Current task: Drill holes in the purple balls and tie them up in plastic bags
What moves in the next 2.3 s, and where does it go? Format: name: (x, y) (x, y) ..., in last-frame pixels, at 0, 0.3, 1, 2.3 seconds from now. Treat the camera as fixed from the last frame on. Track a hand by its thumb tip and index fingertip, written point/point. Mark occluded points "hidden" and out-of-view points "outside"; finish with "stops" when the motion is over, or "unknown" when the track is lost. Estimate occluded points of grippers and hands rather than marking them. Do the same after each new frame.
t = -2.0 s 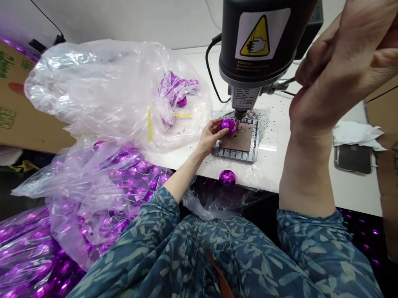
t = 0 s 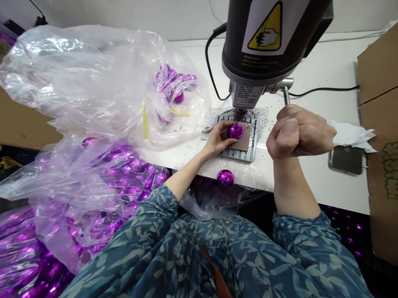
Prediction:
drill press feed lever: (287, 96) (289, 89) (290, 85) (291, 89)
shiny purple ball: (236, 131) (235, 134) (249, 178) (249, 178)
left hand: (239, 140)/(234, 125) (234, 143)/(232, 128) (187, 101)/(189, 100) (226, 132)/(222, 118)
right hand: (293, 120)/(293, 135) (350, 47)/(324, 106) (368, 36)/(333, 104) (351, 51)/(327, 103)

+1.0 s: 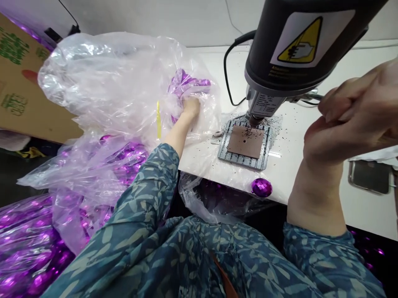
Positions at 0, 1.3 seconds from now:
left hand: (198, 105)/(200, 104) (236, 138)/(233, 124)
right hand: outside/(361, 119) (391, 67)/(354, 118)

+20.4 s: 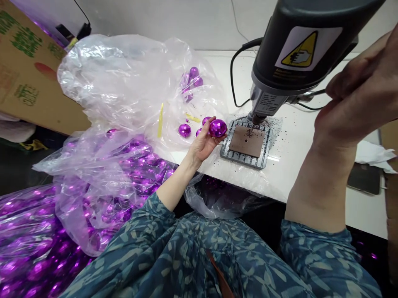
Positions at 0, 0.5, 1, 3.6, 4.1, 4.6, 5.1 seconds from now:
drill press feed lever: (317, 93) (316, 95) hidden hidden hidden (317, 97) (312, 102)
shiny purple ball: (218, 128) (238, 132) (246, 135) hidden hidden hidden hidden
shiny purple ball: (200, 133) (200, 133) (200, 133) (203, 130) (239, 136) (247, 135) (250, 137)
left hand: (210, 119)/(219, 117) (239, 134)/(234, 126) (248, 141)/(243, 129) (209, 131)/(204, 126) (238, 133)/(238, 125) (249, 142)/(244, 128) (252, 145)/(247, 130)

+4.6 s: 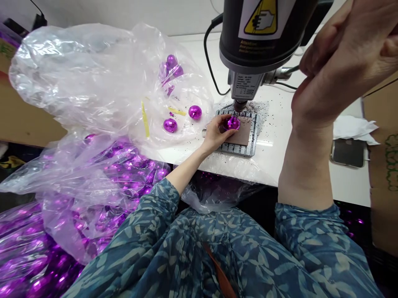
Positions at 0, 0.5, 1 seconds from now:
drill press feed lever: (292, 70) (287, 76) (287, 84)

